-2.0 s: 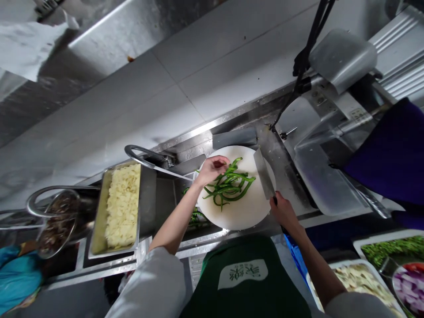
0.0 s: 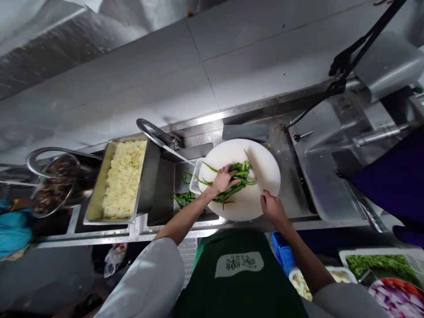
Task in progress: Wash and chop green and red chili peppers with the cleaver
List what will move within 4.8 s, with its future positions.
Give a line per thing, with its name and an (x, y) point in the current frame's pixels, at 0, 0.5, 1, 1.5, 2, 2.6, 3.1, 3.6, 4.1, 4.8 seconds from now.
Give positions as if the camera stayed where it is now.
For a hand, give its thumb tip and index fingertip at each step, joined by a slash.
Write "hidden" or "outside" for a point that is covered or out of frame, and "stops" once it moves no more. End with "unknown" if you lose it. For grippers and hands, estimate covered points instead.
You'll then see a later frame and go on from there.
steel cleaver: (254, 171) (255, 171) (257, 170) (266, 166) (258, 160) stops
bunch of long green chili peppers: (231, 181) (231, 181) (231, 179) (232, 180) (236, 188) (231, 187) (231, 190) (226, 186) stops
left hand: (240, 180)/(238, 170) (238, 182)/(236, 177) (237, 194)/(236, 190) (234, 179)/(233, 175) (253, 206)/(244, 174) (235, 202)/(229, 176) (230, 197)/(226, 179) (226, 202)/(222, 177) (234, 194)/(228, 174) (233, 190)/(230, 174)
right hand: (262, 197)/(261, 196) (265, 196)/(263, 195) (265, 196)/(264, 194) (274, 192)/(274, 184) (266, 188)/(261, 176) (247, 190)/(236, 175) (236, 209)/(231, 178) (240, 191)/(229, 176) (245, 193)/(242, 174) (254, 183)/(254, 172)

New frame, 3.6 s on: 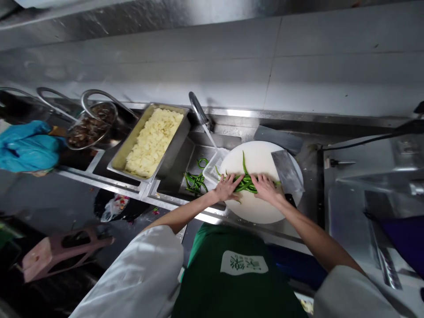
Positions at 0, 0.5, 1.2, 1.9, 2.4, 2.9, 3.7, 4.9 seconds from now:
steel cleaver: (287, 172) (287, 172) (287, 172) (266, 177) (276, 179) (274, 180) (271, 180) (274, 185)
left hand: (241, 198)/(245, 174) (250, 194)/(251, 173) (251, 190)/(252, 175) (264, 196)/(260, 174) (202, 143)/(202, 141) unknown
right hand: (257, 193)/(251, 176) (262, 197)/(265, 179) (276, 191)/(278, 180) (274, 203)/(273, 198) (281, 202)/(281, 205) (280, 199)/(281, 203) (273, 208)/(271, 204) (280, 210)/(279, 210)

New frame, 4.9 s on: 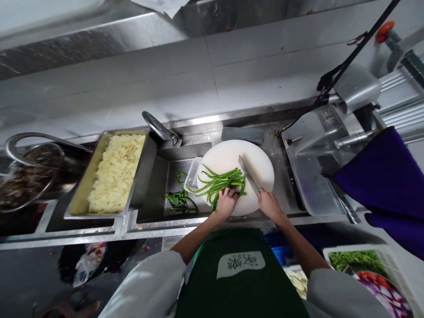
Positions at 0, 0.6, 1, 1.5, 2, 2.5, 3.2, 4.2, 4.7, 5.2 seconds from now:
steel cleaver: (249, 174) (250, 174) (247, 173) (245, 173) (247, 172) (242, 171) (241, 169) (240, 174) (239, 172) (236, 173)
left hand: (238, 199)/(238, 198) (224, 181)/(225, 179) (235, 189)/(230, 170) (236, 185)/(234, 175) (235, 184)/(236, 181) (236, 184)/(238, 180) (236, 182)/(238, 178) (237, 182)/(239, 177) (235, 179)/(236, 178) (234, 180)/(236, 179)
right hand: (259, 194)/(259, 195) (260, 193)/(260, 194) (257, 194)/(256, 195) (254, 194)/(254, 195) (255, 195)/(255, 195) (250, 190)/(252, 191) (248, 190)/(250, 190) (247, 195)/(249, 196) stops

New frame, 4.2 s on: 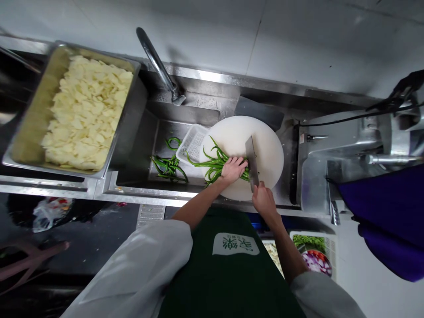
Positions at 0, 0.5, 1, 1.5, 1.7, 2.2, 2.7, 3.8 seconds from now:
steel cleaver: (252, 162) (253, 159) (249, 159) (246, 151) (245, 151) (246, 155) (250, 157) (251, 157)
left hand: (245, 168)/(248, 163) (244, 165)/(244, 163) (243, 165)/(243, 163) (241, 164)/(240, 161) (237, 165)/(238, 162) (232, 186)/(236, 179) (238, 173)/(239, 151) (230, 183)/(233, 181)
right hand: (255, 185)/(255, 185) (254, 186)/(254, 186) (252, 185)/(252, 185) (246, 176)/(245, 177) (246, 177)/(245, 177) (248, 179)/(248, 178) (253, 182)/(252, 181) (252, 181)/(252, 180)

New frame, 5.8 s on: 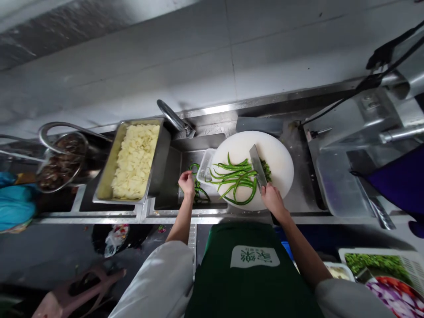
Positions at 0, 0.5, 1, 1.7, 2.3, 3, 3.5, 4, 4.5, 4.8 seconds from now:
steel cleaver: (258, 167) (257, 167) (258, 168) (253, 166) (256, 167) (259, 168) (253, 163) (252, 165) (253, 172) (248, 161)
left hand: (191, 172)/(194, 170) (253, 196)/(250, 166) (244, 182)/(241, 163) (247, 174)/(237, 154) (250, 182)/(248, 165) (248, 173)/(248, 171) stops
right hand: (263, 188)/(264, 189) (263, 188)/(264, 188) (264, 189)/(264, 188) (262, 193)/(260, 189) (265, 194)/(262, 190) (266, 193)/(266, 192) (262, 188)/(263, 188) (261, 188)/(263, 189) (262, 193)/(264, 194) (255, 183)/(257, 184)

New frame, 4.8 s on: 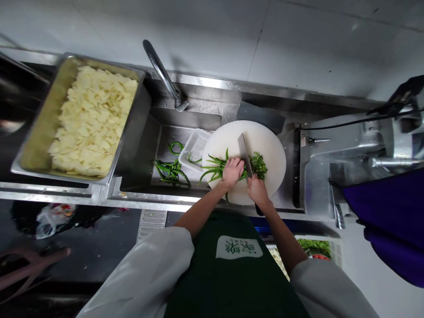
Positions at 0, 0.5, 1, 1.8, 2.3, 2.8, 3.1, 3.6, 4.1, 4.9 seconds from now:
steel cleaver: (246, 155) (247, 162) (247, 160) (247, 166) (242, 158) (240, 154) (238, 154) (237, 157) (238, 162) (235, 156)
left hand: (244, 165)/(244, 164) (237, 169)/(236, 159) (238, 169)/(239, 163) (239, 170)/(241, 165) (239, 170)/(241, 166) (239, 170)/(240, 165) (238, 170)/(239, 166) (237, 168)/(238, 164) (234, 169)/(235, 165) (226, 163)/(232, 156)
right hand: (250, 179)/(250, 180) (250, 190)/(251, 188) (250, 186)/(251, 186) (252, 190)/(253, 191) (248, 185)/(249, 184) (247, 181)/(248, 182) (246, 180)/(247, 181) (242, 180)/(242, 181) (244, 188)/(244, 186) (240, 178)/(240, 178)

